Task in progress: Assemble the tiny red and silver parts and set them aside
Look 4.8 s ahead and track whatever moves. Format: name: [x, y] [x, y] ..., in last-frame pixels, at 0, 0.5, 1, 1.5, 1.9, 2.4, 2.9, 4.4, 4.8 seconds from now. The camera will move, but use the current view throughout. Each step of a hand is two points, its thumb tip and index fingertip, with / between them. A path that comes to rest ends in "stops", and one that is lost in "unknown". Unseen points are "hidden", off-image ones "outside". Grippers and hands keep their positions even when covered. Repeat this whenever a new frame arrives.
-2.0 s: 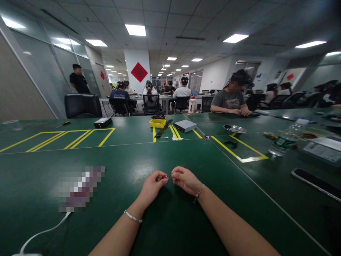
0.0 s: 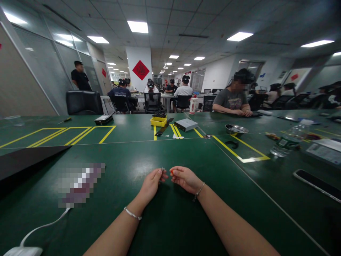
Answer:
small silver and red metal part: [163, 170] [164, 176] [161, 178] [161, 177] [162, 178] [162, 176] [163, 172] [165, 173] [162, 175]
left hand: [162, 171]/[167, 173] [167, 179]/[166, 177] [165, 182]/[164, 177] [165, 181]/[163, 178] [165, 182]/[163, 178] [165, 179]/[163, 176] [163, 172]/[167, 177] [165, 175]/[167, 177] [166, 178]/[165, 176]

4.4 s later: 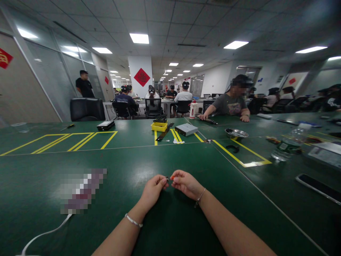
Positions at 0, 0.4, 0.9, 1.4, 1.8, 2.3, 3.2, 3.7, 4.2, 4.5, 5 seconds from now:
small silver and red metal part: [166, 178] [163, 181] [163, 180] [165, 181] [164, 178] [165, 179] [163, 178] [162, 177] [192, 162] [256, 170] [262, 180]
tiny orange-red plastic piece: [173, 178] [173, 179] [174, 179] [174, 179] [172, 179] [171, 180] [166, 175] [164, 176] [194, 161] [209, 165] [235, 172]
left hand: [166, 180]/[168, 183] [167, 184]/[166, 181] [162, 175]/[166, 186] [167, 185]/[166, 182] [165, 179]/[166, 183] [166, 180]/[167, 182] [165, 180]/[166, 177] [164, 178]/[164, 176] [167, 181]/[166, 173] [168, 182]/[167, 176] [167, 182]/[169, 180]
right hand: [175, 181]/[175, 176] [176, 175]/[173, 176] [176, 175]/[174, 176] [176, 174]/[173, 177] [175, 182]/[175, 178] [175, 179]/[174, 177] [170, 174]/[166, 174] [168, 176]/[164, 176] [194, 161]/[193, 159] [257, 170]/[258, 170] [266, 179]/[271, 178]

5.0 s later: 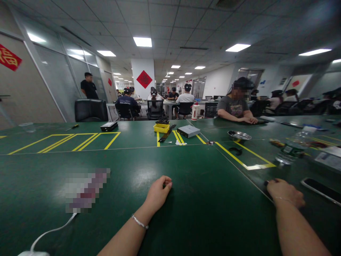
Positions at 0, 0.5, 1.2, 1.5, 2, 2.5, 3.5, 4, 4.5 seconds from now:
small silver and red metal part: [266, 183] [266, 183] hidden hidden hidden [213, 164] [164, 178] [166, 176] [168, 179]
tiny orange-red plastic piece: [239, 174] [265, 182] [265, 182] [265, 182] [265, 182] [265, 182] hidden hidden [175, 183]
left hand: [170, 183]/[172, 182] [170, 186]/[171, 173] [173, 192]/[176, 182] [174, 192]/[177, 184] [173, 192]/[177, 187] [174, 188]/[177, 185] [163, 173]/[167, 186] [167, 177]/[168, 178] [168, 177]/[171, 183]
right hand: [270, 182]/[275, 181] [187, 181]/[186, 168] [240, 171]/[240, 164] unknown

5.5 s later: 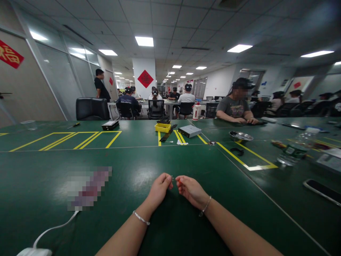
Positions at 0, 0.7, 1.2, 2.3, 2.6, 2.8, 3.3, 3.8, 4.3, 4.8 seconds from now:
left hand: [171, 177]/[172, 183] [172, 180]/[171, 179] [170, 176]/[172, 182] [173, 181]/[173, 181] [172, 179]/[173, 181] [173, 182]/[173, 182] [173, 185]/[174, 181] [172, 179]/[175, 185] [174, 183]/[175, 181] [174, 184]/[174, 182]

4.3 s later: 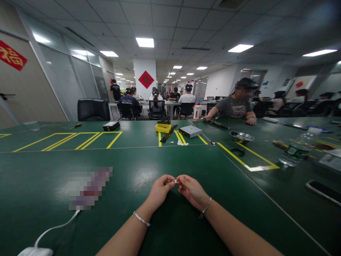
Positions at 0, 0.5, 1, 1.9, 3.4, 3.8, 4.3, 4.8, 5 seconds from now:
left hand: [174, 183]/[176, 182] [174, 184]/[174, 183] [174, 184]/[172, 179] [169, 176]/[172, 185] [173, 185]/[173, 181] [171, 180]/[173, 181] [169, 176]/[172, 185] stops
right hand: [181, 178]/[179, 180] [181, 179]/[180, 179] [182, 178]/[179, 180] [181, 179]/[180, 179] [180, 187]/[181, 181] [184, 176]/[180, 181] [182, 179]/[181, 181] [183, 179]/[180, 180] [181, 183]/[180, 181]

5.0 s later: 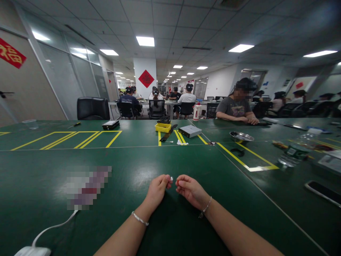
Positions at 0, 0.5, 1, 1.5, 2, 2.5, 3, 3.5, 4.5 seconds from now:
left hand: [169, 176]/[172, 184] [168, 176]/[171, 185] [171, 179]/[172, 183] [172, 185]/[171, 181] [173, 186]/[174, 181] [174, 187]/[174, 182] [172, 180]/[173, 178] [174, 184]/[173, 182] [171, 183]/[166, 177]

